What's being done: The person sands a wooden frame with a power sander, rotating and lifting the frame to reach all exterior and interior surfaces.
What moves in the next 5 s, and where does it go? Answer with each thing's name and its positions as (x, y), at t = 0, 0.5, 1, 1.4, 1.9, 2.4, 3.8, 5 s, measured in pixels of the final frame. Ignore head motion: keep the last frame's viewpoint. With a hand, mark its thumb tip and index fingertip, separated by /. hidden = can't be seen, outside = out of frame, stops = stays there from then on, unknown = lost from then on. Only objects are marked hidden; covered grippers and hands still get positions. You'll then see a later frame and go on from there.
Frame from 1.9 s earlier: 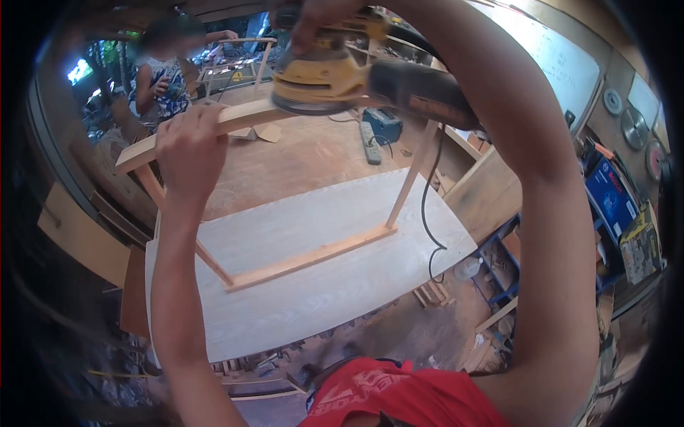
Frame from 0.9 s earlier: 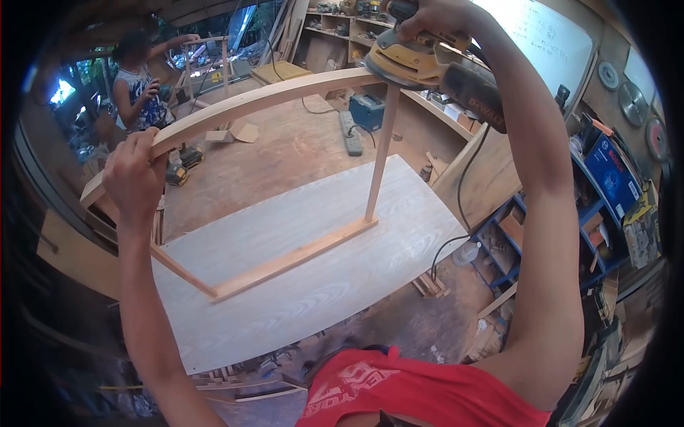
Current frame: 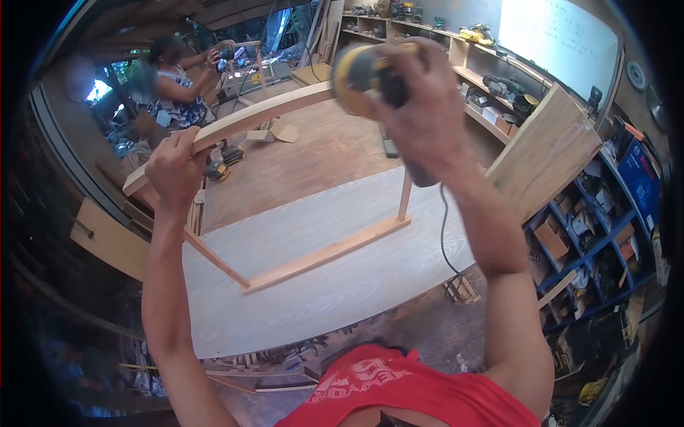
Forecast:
yellow and black power sander: (372, 83) (391, 77) (352, 77) (451, 72) (347, 122) (423, 248) (487, 294) (425, 250)
rectangular wooden frame: (262, 111) (279, 101) (275, 101) (302, 104) (220, 154) (265, 120) (275, 223) (349, 287)
left hand: (201, 145)/(198, 129) (199, 143)/(197, 126) (199, 141)/(197, 126) (197, 161)/(196, 140) (201, 180)/(192, 158) (254, 146)/(242, 134) (267, 187)/(265, 193) (301, 323)/(289, 312)
right hand: (371, 93)/(379, 53) (389, 84)/(403, 59) (351, 102)/(360, 70) (460, 68)/(470, 40) (368, 124)/(342, 65) (441, 258)/(438, 208) (494, 301)/(497, 269) (432, 252)/(424, 227)

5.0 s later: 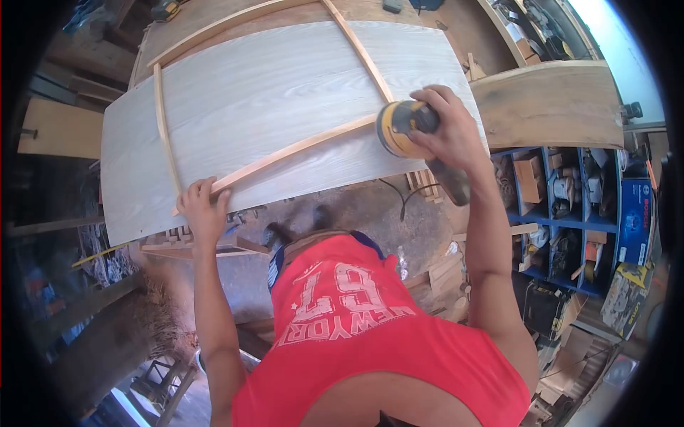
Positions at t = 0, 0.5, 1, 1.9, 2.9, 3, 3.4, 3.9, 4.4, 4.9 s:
yellow and black power sander: (409, 128) (385, 112) (249, 166) (312, 141) hidden hidden hidden hidden hidden hidden
rectangular wooden frame: (294, 149) (281, 153) (304, 144) (269, 159) hidden hidden hidden hidden hidden hidden
right hand: (418, 134)/(418, 97) (387, 109)/(383, 81) (213, 168)/(209, 154) (306, 154)/(295, 121) unknown

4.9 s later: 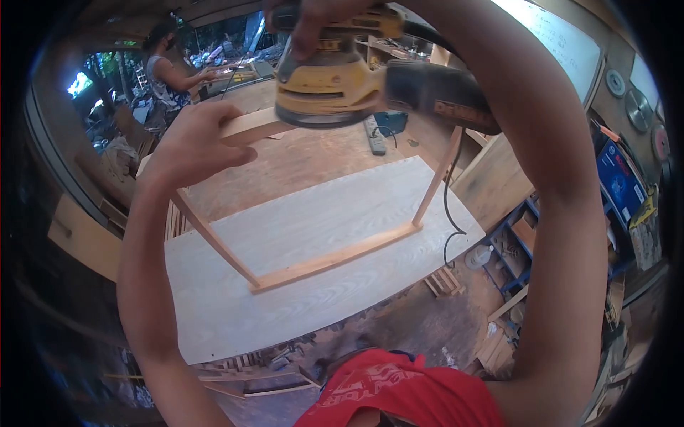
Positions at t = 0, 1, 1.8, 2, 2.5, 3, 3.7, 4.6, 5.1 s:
yellow and black power sander: (333, 75) (391, 73) (127, 194) (186, 140) (480, 196) (456, 255) (375, 246) (272, 307) (275, 306)
rectangular wooden frame: (267, 123) (274, 118) (301, 279) (199, 134) (352, 294) (345, 276) (330, 285) (350, 264) (351, 263)
left hand: (248, 154)/(235, 130) (192, 191)/(182, 178) (198, 190)/(201, 192) (199, 193)/(203, 191) (213, 231)/(230, 240) (239, 253)/(240, 262) (256, 275)/(241, 267) stops
right hand: (316, 58)/(284, 16) (374, 56)/(349, 18) (92, 171)/(90, 150) (195, 133)/(163, 91) (489, 200)/(489, 163) (461, 257)/(459, 232) (371, 240)/(361, 224) (274, 310)/(261, 297) (277, 309)/(267, 296)

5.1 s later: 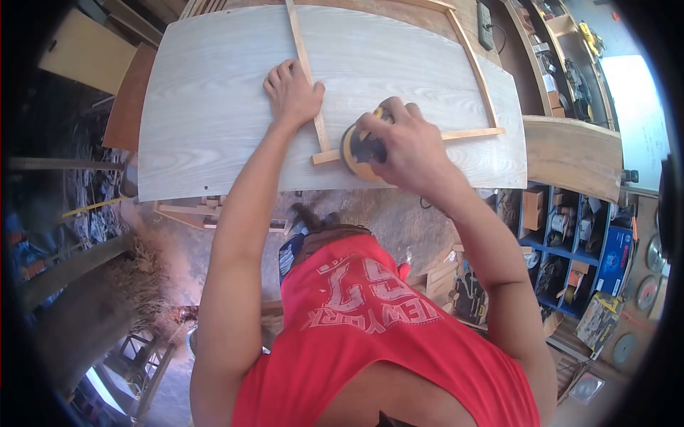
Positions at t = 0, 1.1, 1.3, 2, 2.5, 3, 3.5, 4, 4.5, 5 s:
yellow and black power sander: (369, 147) (421, 136) (450, 139) (448, 150) (516, 151) (521, 149) (471, 151) (403, 160) (501, 150) (484, 162)
rectangular wooden frame: (449, 136) (372, 152) (392, 151) (362, 157) (402, 149) (407, 150) (400, 153) (438, 153) (410, 159) (400, 155)
left hand: (319, 84)/(298, 64) (318, 89)/(298, 65) (316, 89)/(295, 65) (305, 91)/(295, 77) (306, 90)/(292, 74) stops
right hand: (369, 152)/(361, 127) (424, 135)/(421, 106) (452, 135)/(453, 106) (451, 138)/(448, 116) (519, 141)/(522, 125) (523, 142)/(526, 127) (470, 152)/(471, 126) (408, 165)/(399, 135) (503, 141)/(511, 121) (484, 155)/(486, 133)

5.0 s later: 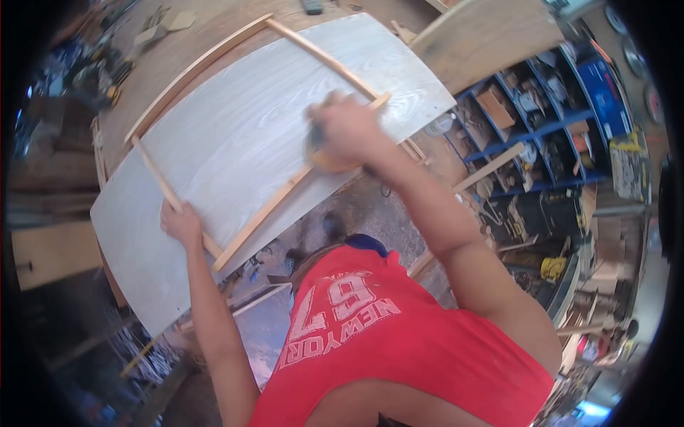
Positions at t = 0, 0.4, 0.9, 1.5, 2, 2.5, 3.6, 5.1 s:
yellow and black power sander: (333, 146) (315, 146) (364, 114) (221, 261) (206, 264) (367, 123) (403, 102) (298, 241)
rectangular wooden frame: (294, 181) (282, 193) (290, 190) (310, 169) (289, 195) (295, 185) (294, 177) (300, 163)
right hand: (326, 142)/(314, 119) (308, 138)/(296, 123) (360, 104)/(343, 85) (210, 258)/(191, 247) (203, 272)/(198, 256) (365, 120)/(365, 92) (403, 105)/(403, 79) (260, 250)/(247, 236)

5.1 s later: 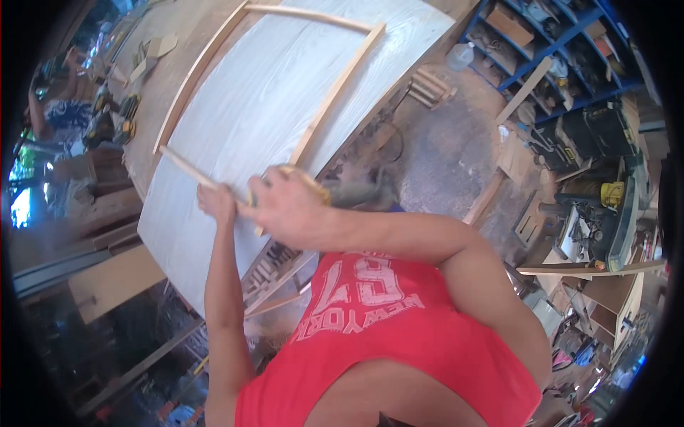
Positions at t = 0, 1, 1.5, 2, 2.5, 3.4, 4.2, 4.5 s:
yellow and black power sander: (305, 190) (371, 22) (317, 106) (418, 176) (480, 152) hidden hidden hidden
rectangular wooden frame: (315, 123) (310, 132) (305, 150) (351, 113) (313, 32) (72, 41) hidden (33, 160)
left hand: (223, 186)/(201, 185) (221, 189)/(199, 184) (221, 183)/(205, 178) (262, 171)/(231, 167) (251, 157)/(236, 143) (42, 283)/(37, 248) (48, 271)/(43, 246) (54, 244)/(48, 229)
right hand: (268, 207)/(252, 196) (359, 16)/(343, 6) (325, 109)/(299, 93) (427, 186)/(426, 152) (487, 164)/(493, 128) unknown

